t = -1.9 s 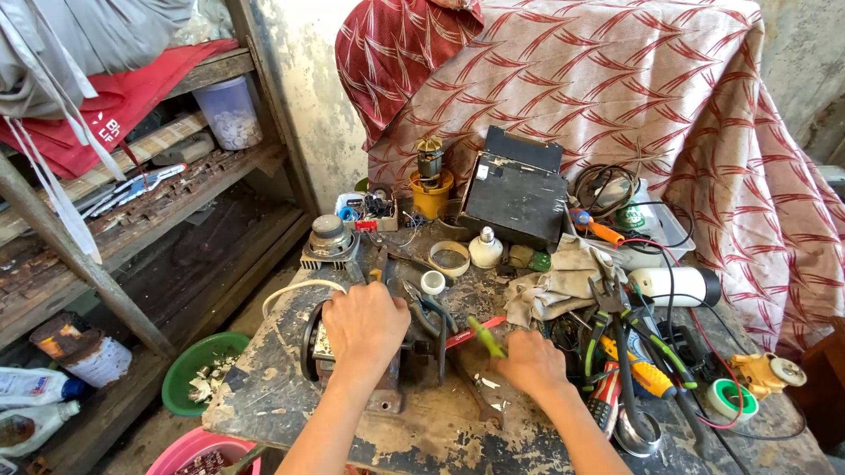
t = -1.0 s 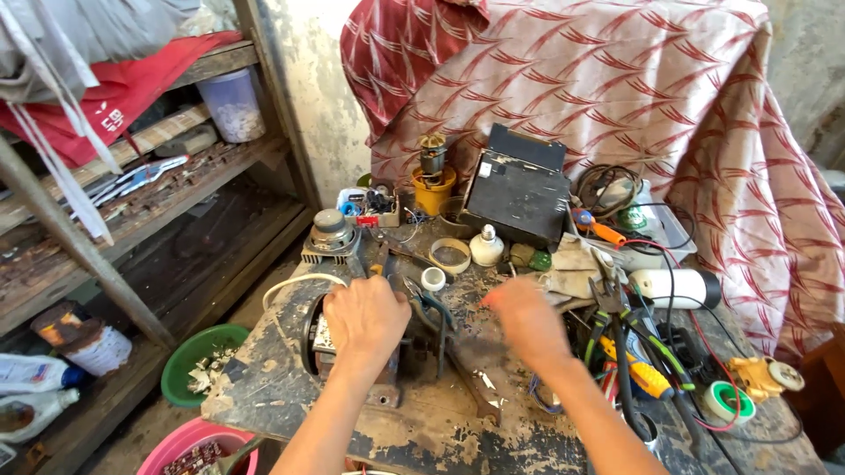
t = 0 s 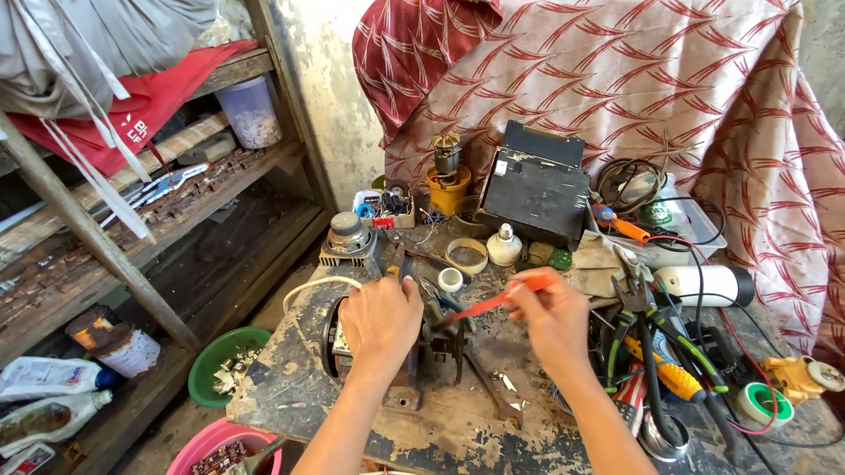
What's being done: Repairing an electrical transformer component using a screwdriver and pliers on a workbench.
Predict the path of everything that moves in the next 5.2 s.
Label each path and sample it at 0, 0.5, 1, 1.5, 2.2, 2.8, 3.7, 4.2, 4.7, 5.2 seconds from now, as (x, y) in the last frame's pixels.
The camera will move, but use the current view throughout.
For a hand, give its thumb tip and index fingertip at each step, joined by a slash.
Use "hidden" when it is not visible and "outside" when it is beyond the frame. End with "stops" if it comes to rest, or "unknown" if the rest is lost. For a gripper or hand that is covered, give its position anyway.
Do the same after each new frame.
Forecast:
red toothbrush: (488, 303) (461, 320) (447, 329) (474, 301) (486, 304) (459, 334) (443, 369) (431, 393) (440, 393) (427, 396)
left hand: (410, 286)/(398, 306) (414, 288)/(400, 301) (418, 291)/(400, 303) (416, 289)/(399, 302) (371, 279)/(385, 301) (370, 283)/(385, 292) (381, 286)/(387, 307) (390, 285)/(389, 316) stops
right hand: (511, 287)/(510, 284) (485, 298)/(476, 304) (464, 312)/(452, 324) (498, 290)/(483, 296) (511, 336)/(498, 320) (509, 363)/(506, 365) (460, 434)/(467, 432) (449, 444)/(452, 441) (438, 424)/(426, 460) (429, 418)/(439, 442)

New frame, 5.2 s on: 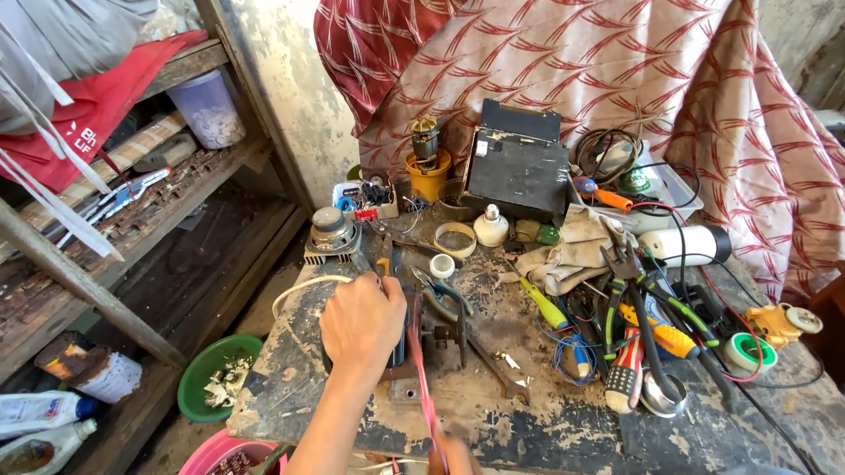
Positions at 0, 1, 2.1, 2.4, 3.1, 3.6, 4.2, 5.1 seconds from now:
red toothbrush: (424, 384) (418, 327) (429, 342) (426, 357) (426, 352) (434, 342) (442, 316) (450, 331)
left hand: (383, 283)/(383, 311) (377, 278)/(379, 311) (381, 283)/(384, 315) (380, 281)/(381, 317) (380, 280)/(383, 312) (371, 278)/(378, 303) (371, 280)/(379, 288) (369, 280)/(376, 294)
right hand: (427, 406)/(439, 427) (435, 383)/(424, 374) (435, 399)/(432, 390) (435, 417)/(427, 405) (439, 403)/(423, 393) (461, 388)/(442, 381) (472, 341)/(451, 340) (481, 364)/(463, 350)

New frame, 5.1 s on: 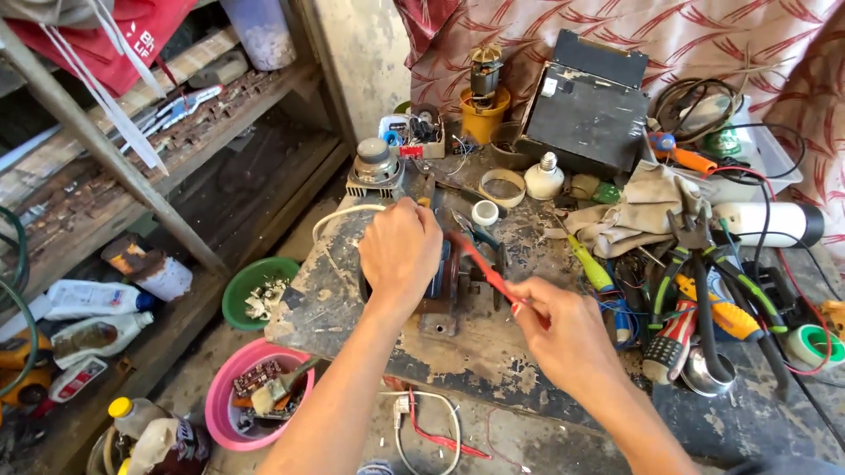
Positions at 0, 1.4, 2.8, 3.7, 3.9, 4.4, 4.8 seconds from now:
red toothbrush: (491, 274) (479, 276) (512, 309) (541, 278) (526, 285) (457, 309) (450, 325)
right hand: (519, 312)/(502, 296) (516, 358)/(491, 320) (535, 353)/(511, 344) (574, 311)/(563, 323) (562, 311)/(557, 328) (457, 351)/(447, 371) unknown

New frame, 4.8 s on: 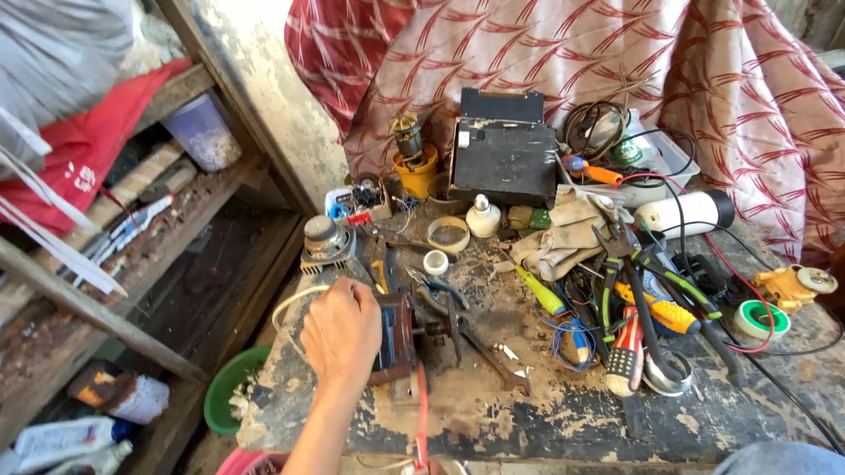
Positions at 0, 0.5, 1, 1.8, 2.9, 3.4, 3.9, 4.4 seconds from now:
red toothbrush: (420, 382) (423, 396) (425, 394) (421, 364) (422, 348) (441, 284) (452, 284) (472, 296)

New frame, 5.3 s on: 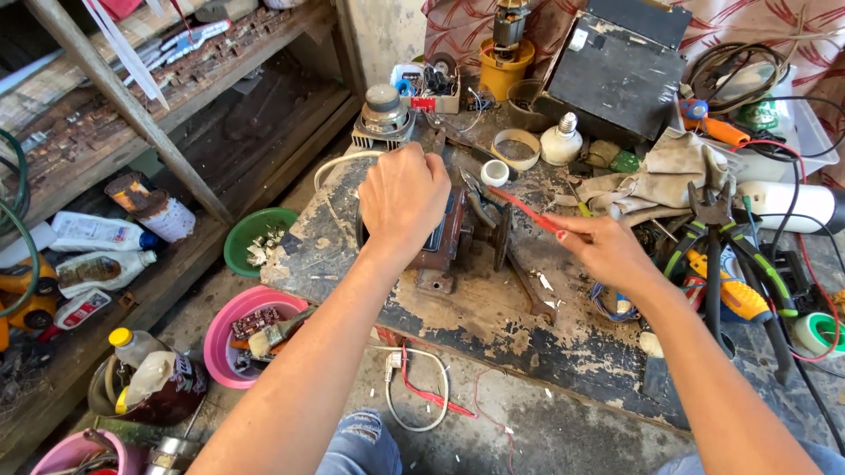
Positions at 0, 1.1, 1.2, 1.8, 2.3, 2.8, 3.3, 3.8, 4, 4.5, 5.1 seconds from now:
red toothbrush: (531, 212) (531, 207) (527, 224) (540, 207) (545, 222) (545, 217) (548, 214) (543, 236) (559, 219) (546, 230) (551, 220)
right hand: (560, 241)/(539, 223) (561, 235)/(541, 215) (565, 247)/(546, 230) (570, 238)/(555, 218) (584, 247)/(564, 227) (581, 245)/(562, 228) (581, 243)/(560, 227) (584, 257)/(565, 243) (588, 244)/(577, 231) (586, 255)/(573, 249) (586, 250)/(576, 245)

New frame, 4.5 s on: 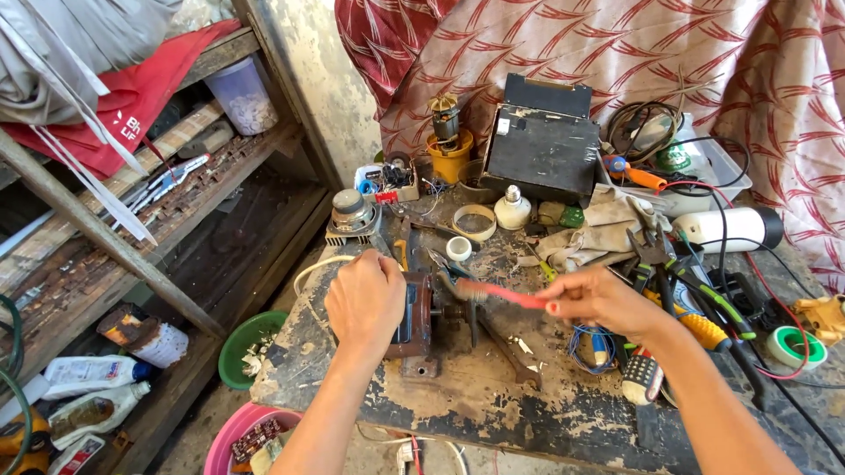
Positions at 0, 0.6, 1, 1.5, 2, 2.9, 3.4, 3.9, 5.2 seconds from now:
red toothbrush: (510, 296) (514, 285) (512, 283) (514, 287) (503, 308) (512, 289) (511, 285) (467, 301) (490, 341)
right hand: (550, 313)/(538, 309) (551, 307)/(542, 304) (549, 307)/(541, 303) (549, 307)/(539, 306) (545, 318)/(534, 318) (547, 312)/(541, 305) (538, 306)/(531, 305) (505, 322)/(496, 320) (528, 336)/(528, 348)

